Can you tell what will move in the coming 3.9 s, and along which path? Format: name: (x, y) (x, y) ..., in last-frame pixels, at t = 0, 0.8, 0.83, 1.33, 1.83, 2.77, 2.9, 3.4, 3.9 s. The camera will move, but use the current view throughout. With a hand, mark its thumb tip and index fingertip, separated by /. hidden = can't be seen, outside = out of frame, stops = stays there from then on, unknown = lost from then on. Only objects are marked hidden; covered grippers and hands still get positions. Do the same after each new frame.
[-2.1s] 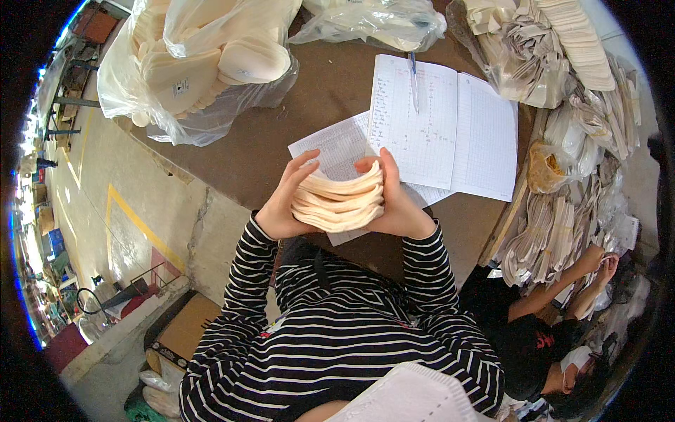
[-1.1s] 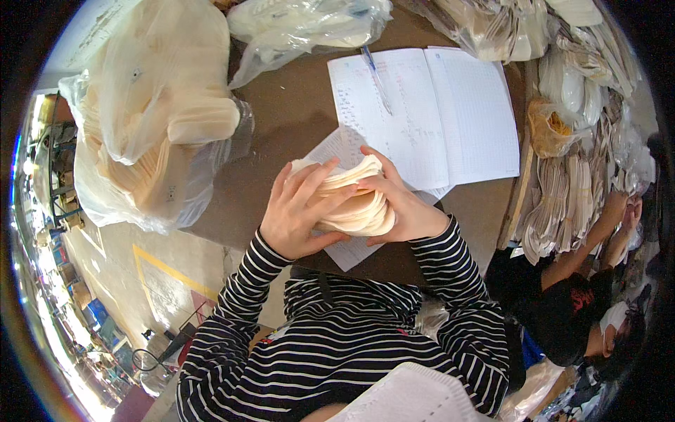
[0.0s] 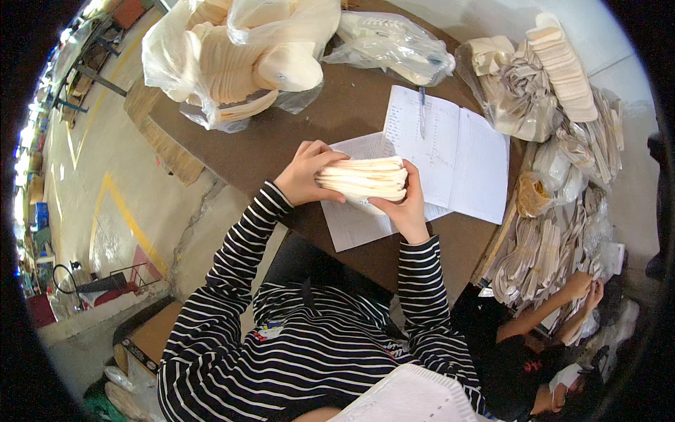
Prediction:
stack of cream fabric pads: (362, 178) (375, 199) (373, 197) (386, 200) (386, 212) (378, 222) (381, 220) (379, 218) (380, 194)
left hand: (338, 200)/(344, 150) (348, 219)/(367, 171) (347, 216)/(367, 168) (356, 212)/(372, 164) (357, 236)/(389, 187) (359, 223)/(380, 191) (359, 221)/(379, 189) (367, 245)/(389, 193) (362, 224)/(344, 144)
right hand: (368, 201)/(398, 156) (369, 225)/(422, 189) (368, 225)/(423, 193) (349, 226)/(367, 192) (378, 236)/(395, 205) (384, 250)/(401, 237) (391, 249)/(409, 232) (369, 247)/(416, 194) (383, 232)/(406, 190)

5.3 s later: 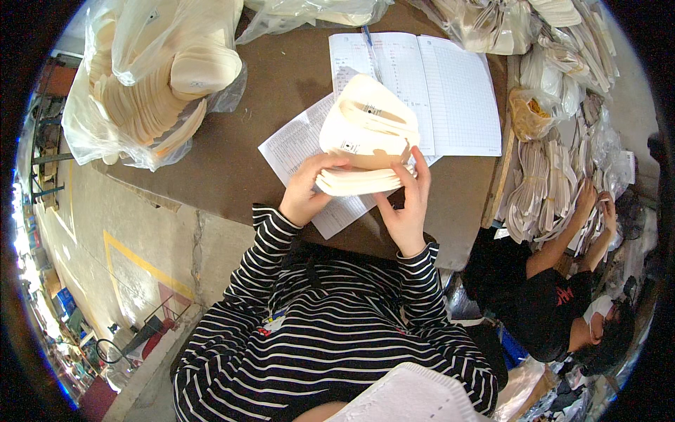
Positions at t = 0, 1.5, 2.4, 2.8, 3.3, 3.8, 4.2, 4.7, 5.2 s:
stack of cream fabric pads: (361, 179) (361, 195) (357, 187) (352, 189) (360, 196) (353, 205) (356, 201) (355, 208) (355, 208)
small stack of cream fabric pads: (364, 134) (364, 134) (364, 134) (364, 134) (364, 134) (364, 134) (364, 134) (345, 141) (354, 140)
left hand: (339, 187)/(340, 159) (343, 208)/(337, 166) (341, 210)/(332, 164) (337, 201)/(323, 159) (345, 210)/(333, 166) (319, 205)/(327, 189) (329, 211)/(312, 197) (319, 140)/(310, 104) (332, 147)/(327, 129)
right hand: (378, 190)/(393, 165) (404, 196)/(400, 187) (387, 196)/(412, 154) (373, 199)/(388, 168) (376, 199)/(389, 179) (385, 209)/(391, 193) (388, 214)/(396, 191) (368, 163)/(384, 133) (384, 165)/(391, 151)

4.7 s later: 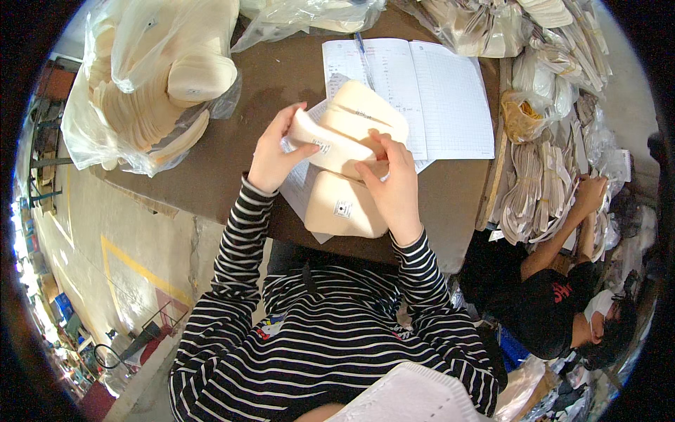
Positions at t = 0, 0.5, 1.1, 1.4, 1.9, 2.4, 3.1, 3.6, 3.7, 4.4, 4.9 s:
small stack of cream fabric pads: (335, 148) (344, 148) (354, 159) (357, 169) (347, 163) (321, 155) (285, 175) (277, 176) (279, 172) (294, 167) (296, 168)
left hand: (313, 147)/(304, 111) (325, 154)/(321, 135) (333, 170)/(327, 124) (343, 183)/(343, 137) (321, 166)/(318, 134) (325, 169)/(305, 144) (342, 166)/(331, 150) (344, 172)/(327, 123) (344, 171)/(326, 124) (326, 173)/(312, 151) (326, 179)/(315, 160)
right hand: (361, 169)/(376, 139) (377, 170)/(383, 156) (378, 185)/(384, 148) (366, 182)/(388, 137) (369, 181)/(378, 152) (364, 179)/(349, 162) (347, 159)/(343, 150) (333, 165)/(326, 148) (335, 170)/(325, 143) (345, 165)/(339, 152) (335, 166)/(334, 155)

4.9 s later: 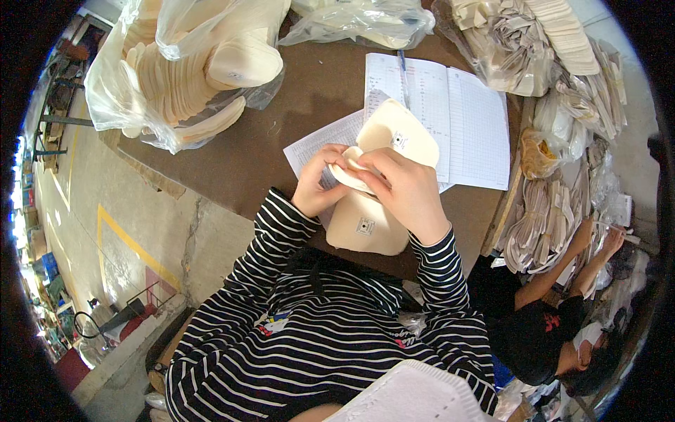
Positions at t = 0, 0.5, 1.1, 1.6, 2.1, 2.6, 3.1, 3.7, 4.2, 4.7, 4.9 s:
stack of cream fabric pads: (366, 225) (366, 225) (366, 225) (368, 230) (375, 228) (368, 232) (368, 232) (368, 232) (370, 237) (368, 244) (364, 243)
small stack of cream fabric pads: (399, 134) (399, 134) (399, 134) (399, 134) (399, 134) (368, 172) (372, 186) (369, 178) hidden hidden hidden
small stack of cream fabric pads: (352, 172) (345, 166) (364, 184) hidden hidden hidden hidden hidden hidden hidden hidden
left hand: (351, 186)/(345, 166) (358, 184)/(345, 154) (346, 192)/(354, 150) (346, 239)/(337, 193) (366, 243)/(378, 208) (348, 189)/(337, 140) (363, 195)/(362, 157) (343, 182)/(340, 149) (346, 236)/(326, 197) (352, 266)/(360, 213) (357, 257)/(367, 207)
right hand: (367, 175)/(367, 164) (357, 182)/(354, 156) (394, 194)/(392, 170) (400, 236)/(405, 213) (387, 235)/(402, 184) (394, 184)/(388, 160) (388, 194)/(395, 161) (398, 192)/(403, 166) (397, 247)/(409, 212) (380, 270)/(392, 233) (386, 254)/(391, 224)

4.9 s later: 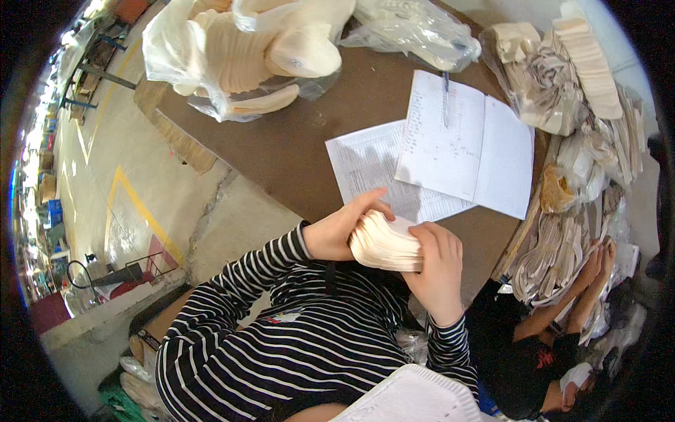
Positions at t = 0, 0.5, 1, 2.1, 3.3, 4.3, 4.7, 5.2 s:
stack of cream fabric pads: (386, 244) (404, 203) (406, 195) (393, 204) (397, 173) (378, 181) stops
thin bunch of cream fabric pads: (264, 102) (280, 97) (383, 225) hidden hidden hidden hidden hidden
left hand: (376, 256)/(396, 209) (283, 118)/(282, 88) (351, 221)/(372, 203) (388, 196)/(389, 156) (373, 171)/(389, 145) (374, 161)/(394, 147) (380, 168)/(395, 149) (390, 188)/(397, 158)
right hand: (404, 259)/(415, 230) (409, 220)/(426, 193) (400, 238)/(396, 209) (406, 226)/(435, 197) (387, 205)/(433, 167) (409, 181)/(425, 164) (418, 172)/(429, 163) (417, 171)/(425, 162)

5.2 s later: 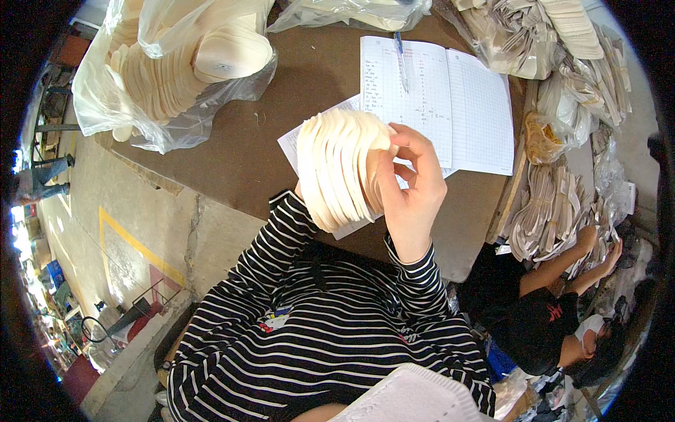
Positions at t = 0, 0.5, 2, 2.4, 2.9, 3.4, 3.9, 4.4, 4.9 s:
stack of cream fabric pads: (344, 169) (348, 169) (353, 169) (353, 169) (352, 169) (354, 169) (355, 170) (349, 161) (384, 161)
left hand: (357, 173)/(359, 137) (370, 180)/(373, 138) (316, 139)/(364, 131) (318, 140)/(364, 135) (318, 137)/(363, 135) (321, 143)/(363, 141) (325, 150)/(362, 138) (329, 149)/(355, 138) (333, 153)/(357, 145)
right hand: (378, 154)/(385, 142) (378, 158)/(383, 144) (370, 163)/(375, 151) (364, 164)/(371, 152) (354, 169)/(364, 155) (366, 169)/(361, 150) (354, 175)/(377, 163) (357, 181)/(360, 162) (432, 166)/(429, 142)

